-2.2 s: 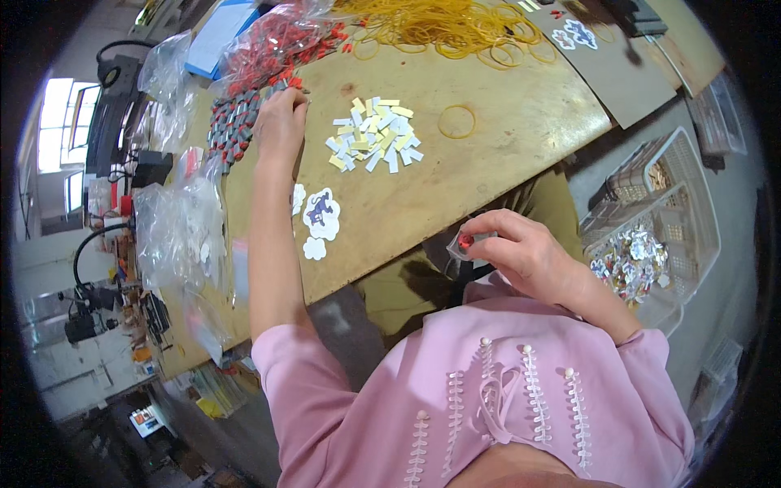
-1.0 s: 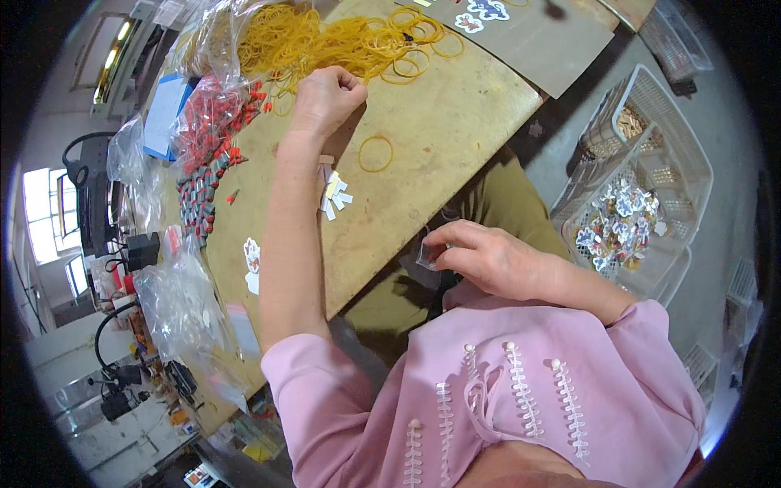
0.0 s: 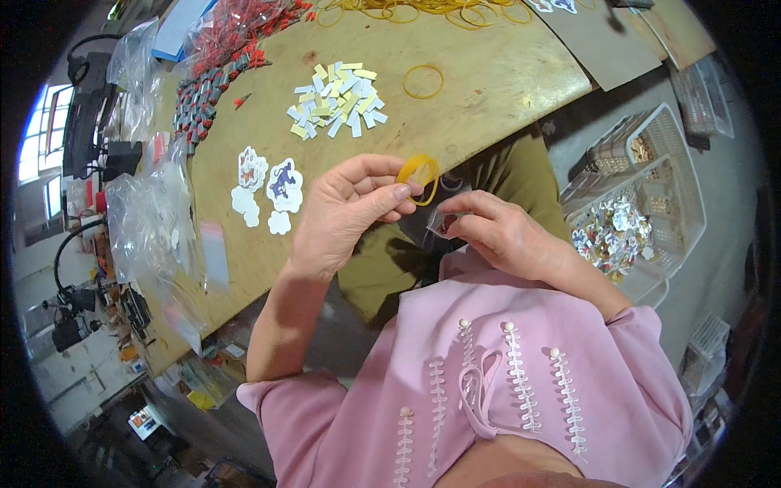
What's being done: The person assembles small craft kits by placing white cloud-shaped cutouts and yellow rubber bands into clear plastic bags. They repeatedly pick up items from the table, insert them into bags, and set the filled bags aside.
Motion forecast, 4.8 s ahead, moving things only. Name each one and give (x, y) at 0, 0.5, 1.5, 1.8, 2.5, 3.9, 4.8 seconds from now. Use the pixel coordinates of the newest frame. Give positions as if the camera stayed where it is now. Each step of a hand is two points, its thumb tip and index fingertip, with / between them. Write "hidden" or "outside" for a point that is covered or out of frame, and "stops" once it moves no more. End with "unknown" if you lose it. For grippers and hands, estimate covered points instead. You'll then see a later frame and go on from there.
clear zip bag: (442, 223) (435, 228) (404, 217) (408, 221) (374, 227) (352, 226) (364, 221)
bunch of yellow rubber bands: (419, 178) (409, 192) (402, 188) (414, 219) (372, 216) (353, 218) (364, 221)
left hand: (400, 185)/(404, 167) (376, 182)/(394, 178) (356, 205)/(357, 169) (386, 221)/(388, 207) (366, 247)/(366, 219) (354, 252)/(343, 217) (355, 210)/(349, 202)
right hand: (463, 256)/(458, 234) (462, 248)/(453, 236) (429, 232)/(411, 226) (426, 233)/(404, 229) (401, 237)/(377, 227) (381, 224)/(357, 220) (378, 222)/(369, 213)

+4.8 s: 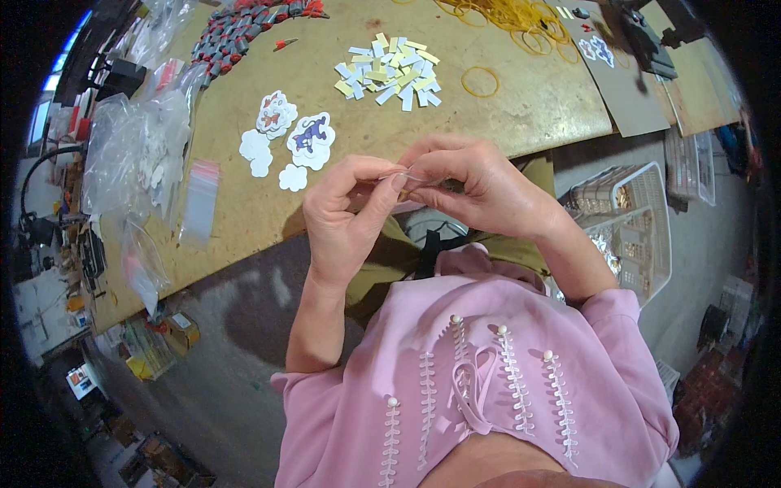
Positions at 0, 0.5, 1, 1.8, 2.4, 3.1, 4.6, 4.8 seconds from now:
clear zip bag: (403, 193) (409, 194) (431, 201) hidden hidden hidden hidden hidden
clear zip bag: hidden hidden hidden (204, 183) (394, 236) (415, 204) (413, 246) (419, 243)
left hand: (398, 179)/(395, 169) (382, 178)/(377, 173) (422, 200)/(411, 205) (213, 197)/(210, 193) (382, 247)/(395, 234) (400, 217)/(395, 217) (326, 153)/(300, 126) (341, 160)/(316, 131)
right hand: (415, 197)/(407, 187) (436, 172)/(424, 168) (454, 186)/(444, 182) (559, 227)/(560, 226) (418, 217)/(412, 233) (414, 217)/(437, 226) (452, 258)/(429, 249) (452, 256)/(434, 246)

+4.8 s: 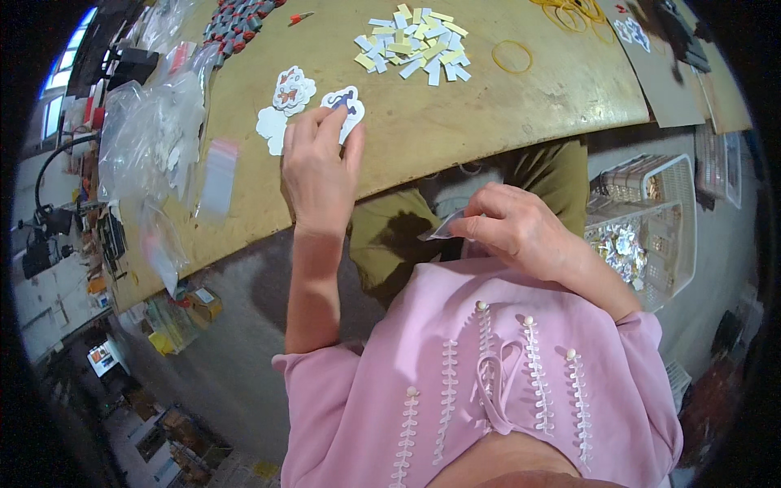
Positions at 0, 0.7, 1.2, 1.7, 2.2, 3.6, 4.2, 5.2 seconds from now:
clear zip bag: (445, 226) (445, 229) (448, 228) (447, 230) (446, 231) (434, 219) (434, 212) (427, 217)
cloud cutout with purple cartoon: (342, 107) (376, 125) (380, 135) (382, 150) (379, 145) hidden hidden hidden
stack of large white cloud cutouts: (349, 122) (374, 136) stops
small white cloud cutout: (310, 155) (310, 155) (310, 155) (310, 155) (310, 155) (310, 155) (310, 155) (416, 218)
left hand: (364, 137)/(337, 106) (386, 138)/(365, 114) (389, 143)/(375, 120) (391, 152)/(379, 132) (381, 155)/(386, 144) (412, 226)/(420, 211) (346, 182)/(319, 147) (406, 222)/(398, 219)
right hand: (480, 241)/(460, 230) (474, 242)/(459, 234) (476, 243)/(461, 232) (474, 245)/(458, 233) (473, 244)/(457, 232) (449, 244)/(433, 227) (464, 232)/(448, 221) (442, 239)/(435, 225)

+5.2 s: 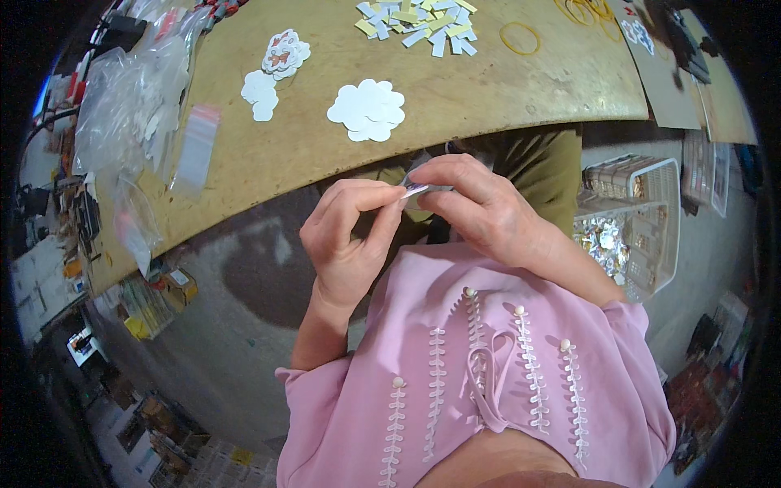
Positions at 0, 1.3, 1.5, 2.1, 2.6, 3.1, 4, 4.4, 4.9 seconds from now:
clear zip bag: (421, 193) (454, 180) (459, 177) (453, 156) (460, 148) (455, 161) (471, 160) (483, 158) (488, 144)
small yellow adhesive strips: hidden (392, 20) (392, 30) (392, 56) (434, 87) (461, 156) hidden hidden hidden
small gray tube with red cap: hidden hidden hidden hidden hidden hidden hidden outside (407, 27)
left hand: (398, 197)/(391, 192) (398, 31)/(393, 8) (387, 34)/(382, 21) (391, 55)/(380, 56) (423, 96)/(422, 93) (437, 187)/(445, 157) outside outside (399, 33)/(399, 11)
right hand: (435, 217)/(429, 201) (470, 208)/(468, 193) (475, 205)/(473, 190) (472, 177)/(470, 166) (478, 178)/(476, 160) (477, 190)/(475, 166) (495, 186)/(490, 171) (505, 187)/(502, 168) (505, 176)/(499, 159)

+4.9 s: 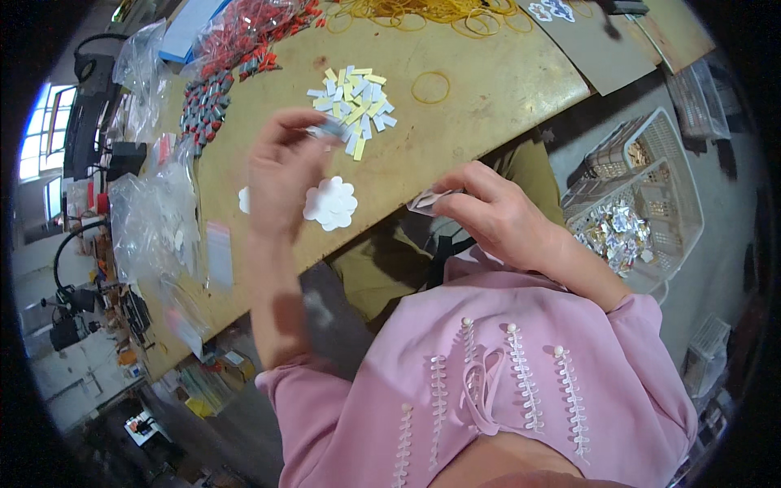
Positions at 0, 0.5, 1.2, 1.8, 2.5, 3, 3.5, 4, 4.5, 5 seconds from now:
clear zip bag: (428, 201) (410, 225) (444, 217) (472, 200) (473, 209) (462, 216) (467, 215) (470, 205) (439, 215) (417, 248)
small gray tube with red cap: (330, 129) (409, 223) (443, 220) hidden hidden hidden hidden hidden hidden hidden
bunch of yellow rubber bands: (430, 87) (430, 87) (430, 87) (470, 94) (472, 94) (474, 93) (471, 110) (426, 108) (457, 197) (423, 248)
left hand: (326, 138)/(319, 118) (385, 217)/(366, 198) (405, 104)/(410, 89) (471, 81)/(471, 76) (447, 85)/(437, 79) (460, 86)/(449, 79) (459, 94)/(450, 86) (413, 98)/(411, 92) (425, 214)/(430, 204) (412, 270)/(410, 263)
right hand: (453, 222)/(440, 211) (447, 239)/(418, 237) (468, 244)/(456, 228) (493, 229)/(483, 211) (493, 235)/(485, 219) (479, 252)/(476, 227) (480, 261)/(482, 226) (487, 223)/(481, 213) (448, 238)/(434, 226) (444, 267)/(424, 262)

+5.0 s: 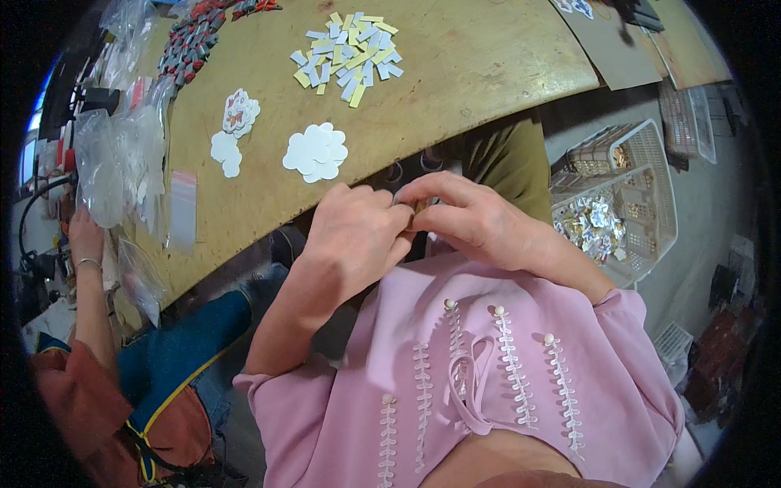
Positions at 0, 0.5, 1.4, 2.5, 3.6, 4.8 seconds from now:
clear zip bag: (410, 207) (404, 215) (412, 195) (414, 188) (422, 193) (423, 186)
bunch of yellow rubber bands: (412, 210) (411, 206) (407, 197) (413, 186) (421, 192) (417, 184)
left hand: (399, 232)/(398, 224) (401, 229)/(395, 214) (378, 197)/(378, 196) (405, 196)/(398, 190) (419, 216)/(415, 206) (403, 193)/(400, 179)
right hand: (437, 232)/(417, 223) (422, 224)/(413, 211) (432, 174)/(425, 172) (426, 172)/(420, 167) (423, 173)/(418, 175) (425, 154)/(417, 154)

